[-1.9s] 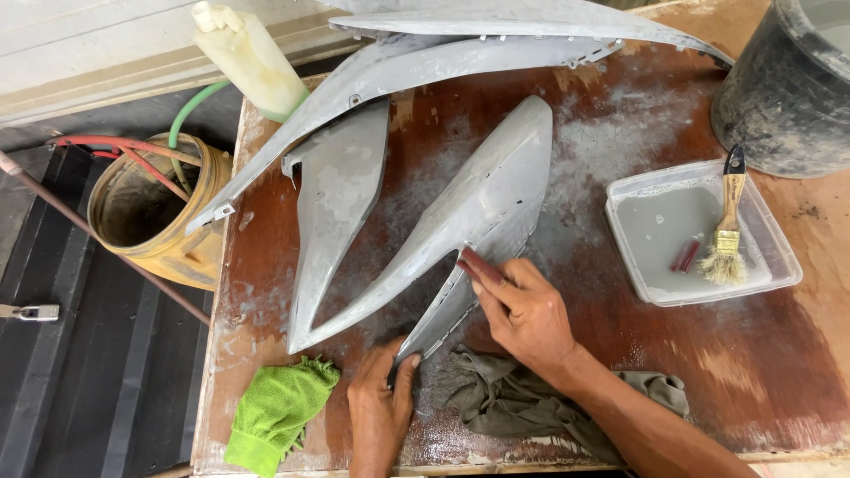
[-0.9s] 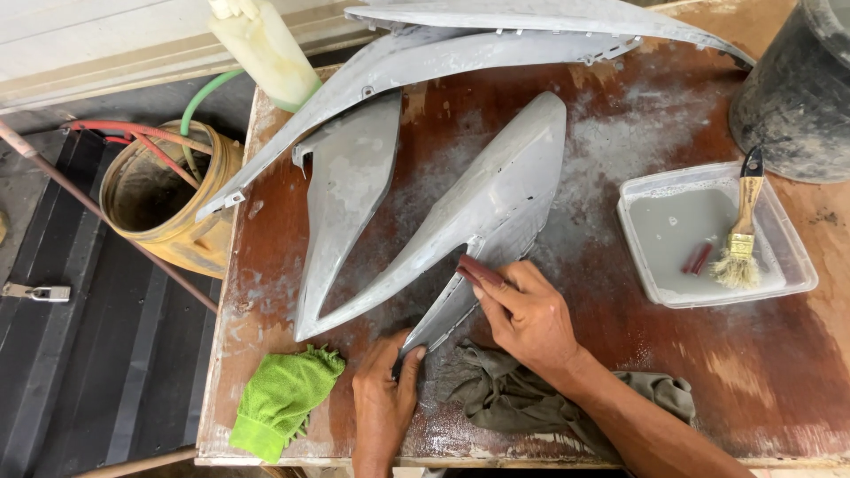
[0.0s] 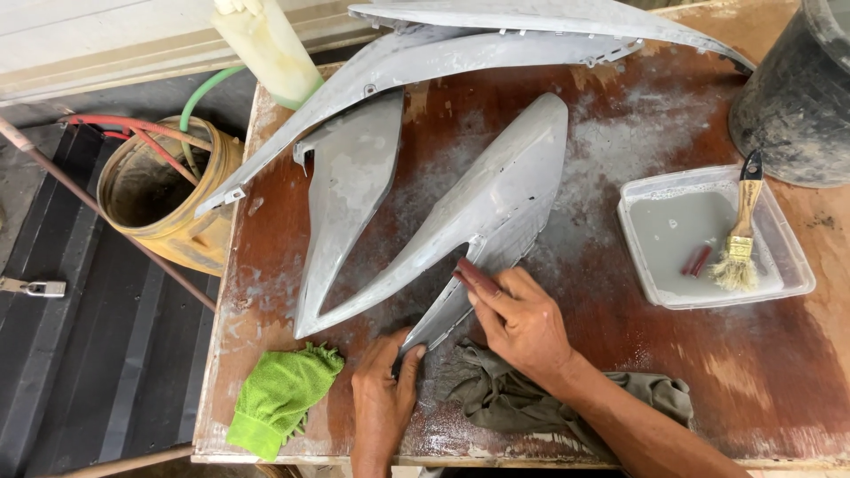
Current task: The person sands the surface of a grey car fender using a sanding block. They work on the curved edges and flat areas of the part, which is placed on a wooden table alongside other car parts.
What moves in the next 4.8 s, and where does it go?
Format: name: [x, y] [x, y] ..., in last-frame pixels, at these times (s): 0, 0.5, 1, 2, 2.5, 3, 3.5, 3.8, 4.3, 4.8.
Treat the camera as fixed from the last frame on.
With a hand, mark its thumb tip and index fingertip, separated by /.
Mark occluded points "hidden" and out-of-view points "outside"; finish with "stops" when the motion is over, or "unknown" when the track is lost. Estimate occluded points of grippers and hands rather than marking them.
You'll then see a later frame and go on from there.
dark red sanding block: [475, 278] [458, 307] [478, 278] [460, 309] [475, 303] [652, 244] [684, 225] [686, 228] [467, 277] [446, 307]
left hand: [422, 351]/[417, 336] [422, 352]/[417, 334] [423, 352]/[411, 321] [418, 363]/[407, 348] [418, 366]/[399, 333] [568, 357]/[569, 323] [674, 298]/[659, 291] [682, 282]/[658, 263] [452, 338]/[444, 313] [373, 376]/[371, 360]
right hand: [475, 299]/[467, 278] [459, 320]/[443, 302] [479, 299]/[466, 275] [459, 323]/[446, 301] [478, 327]/[465, 308] [650, 263]/[645, 240] [693, 236]/[692, 228] [690, 241]/[696, 231] [465, 292]/[457, 280] [449, 321]/[432, 304]

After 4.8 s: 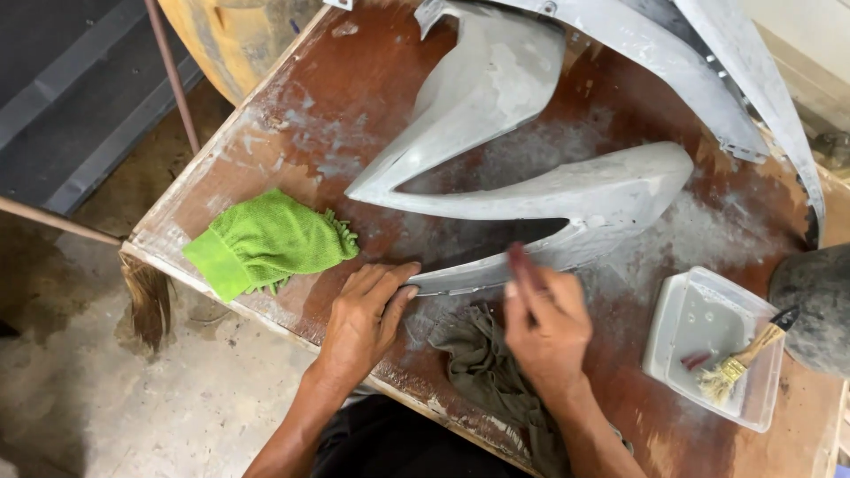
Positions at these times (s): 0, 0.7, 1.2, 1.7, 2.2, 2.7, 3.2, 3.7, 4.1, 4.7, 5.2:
dark red sanding block: [523, 270] [478, 278] [449, 284] [432, 294] [577, 263] [583, 265] [518, 266] [504, 266] [490, 267] [455, 273] [497, 268]
left hand: [415, 287]/[422, 270] [404, 293]/[399, 279] [403, 293]/[396, 265] [406, 296]/[395, 261] [451, 270]/[447, 262] [512, 247]/[490, 262] [505, 265]/[513, 256] [480, 280]/[490, 260] [471, 283]/[483, 260] [451, 288]/[467, 239] [463, 294]/[466, 237]
right hand: [513, 283]/[515, 258] [468, 293]/[469, 280] [440, 299]/[440, 280] [426, 308]/[427, 294] [562, 279]/[571, 258] [571, 273]/[570, 267] [516, 281]/[508, 275] [502, 286]/[505, 266] [486, 282]/[490, 277] [463, 297]/[461, 284] [496, 282]/[494, 276]

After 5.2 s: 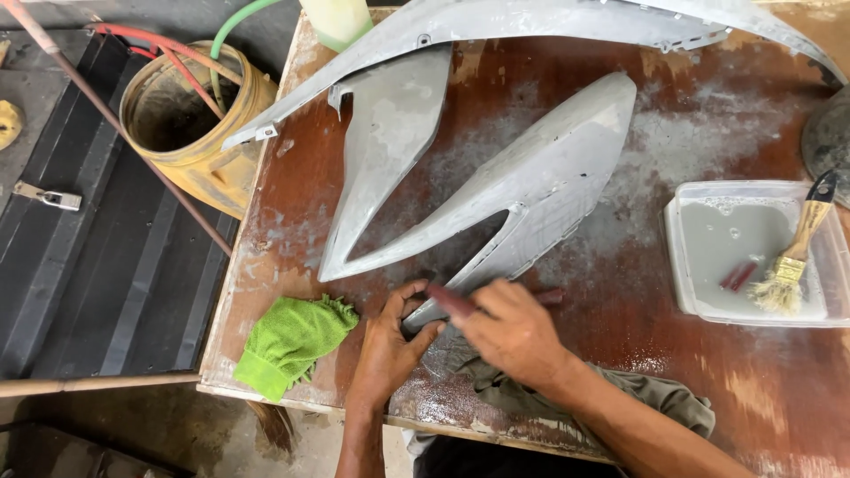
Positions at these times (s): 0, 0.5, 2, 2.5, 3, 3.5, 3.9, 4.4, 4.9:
dark red sanding block: [449, 300] [435, 311] [526, 233] [525, 224] [518, 233] [513, 242] [518, 241] [511, 242] [530, 227]
left hand: [441, 331]/[423, 281] [432, 331]/[418, 277] [469, 278]/[468, 272] stops
right hand: [452, 313]/[451, 307] [445, 322]/[442, 312] [522, 249]/[522, 237] [520, 245]/[517, 231] [515, 252]/[513, 243] [511, 264]/[508, 253] [515, 263]/[510, 246] [511, 257]/[505, 238] [527, 247]/[523, 227]

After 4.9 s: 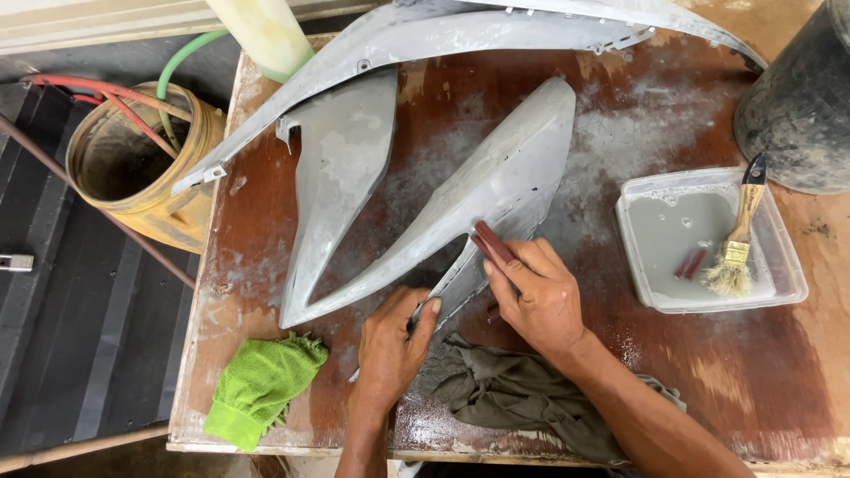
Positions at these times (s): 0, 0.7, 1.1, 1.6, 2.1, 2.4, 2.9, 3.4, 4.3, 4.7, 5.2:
dark red sanding block: [491, 246] [484, 242] [487, 249] [501, 253] [487, 247] [486, 247] [481, 254] [479, 266] [480, 256] [482, 251] [481, 240]
right hand: [491, 266]/[484, 247] [482, 262]/[477, 245] [483, 267]/[479, 245] [495, 265]/[490, 248] [484, 263]/[486, 253] [483, 265]/[483, 238] [482, 279]/[474, 240] [479, 292]/[471, 253] [480, 275]/[476, 246] [482, 274]/[476, 238] [474, 267]/[470, 231]

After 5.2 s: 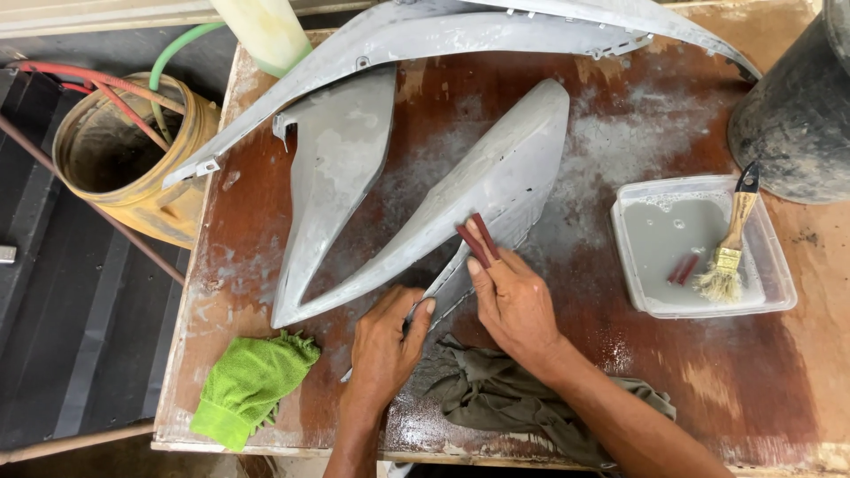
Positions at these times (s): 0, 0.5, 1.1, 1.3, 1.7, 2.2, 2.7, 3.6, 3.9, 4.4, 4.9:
dark red sanding block: [478, 239] [462, 247] [483, 235] [509, 223] [501, 218] [485, 227] [486, 227] [475, 239] [472, 241] [480, 236] [483, 231]
left hand: [429, 307]/[428, 302] [430, 306]/[426, 304] [429, 306]/[427, 307] [427, 311]/[427, 301] [415, 275]/[409, 245] [440, 198]/[438, 190] stops
right hand: [471, 265]/[467, 230] [458, 267]/[454, 231] [477, 254]/[467, 229] [497, 244]/[498, 215] [493, 242]/[489, 206] [482, 245]/[474, 212] [480, 245]/[472, 210] [473, 253]/[461, 223] [467, 258]/[457, 228] [477, 250]/[467, 220] [477, 249]/[469, 216]

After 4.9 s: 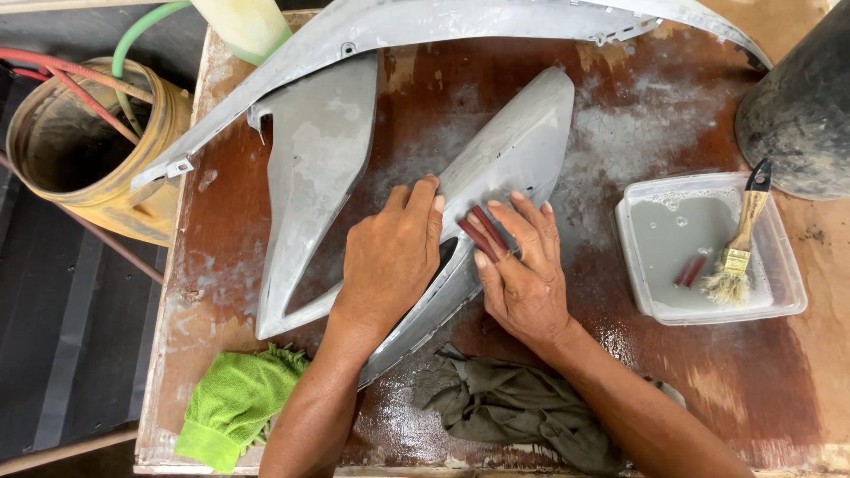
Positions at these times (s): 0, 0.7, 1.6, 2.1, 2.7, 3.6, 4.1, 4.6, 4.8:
dark red sanding block: [483, 232] [488, 232] [475, 246] [475, 245] [512, 223] [498, 232] [473, 246] [484, 241] [533, 213]
right hand: [477, 251]/[468, 216] [483, 249]/[473, 213] [471, 263]/[460, 232] [472, 261]/[459, 226] [508, 240]/[498, 207] [489, 249]/[480, 218] [468, 262]/[458, 231] [480, 256]/[470, 224] [526, 227]/[518, 201]

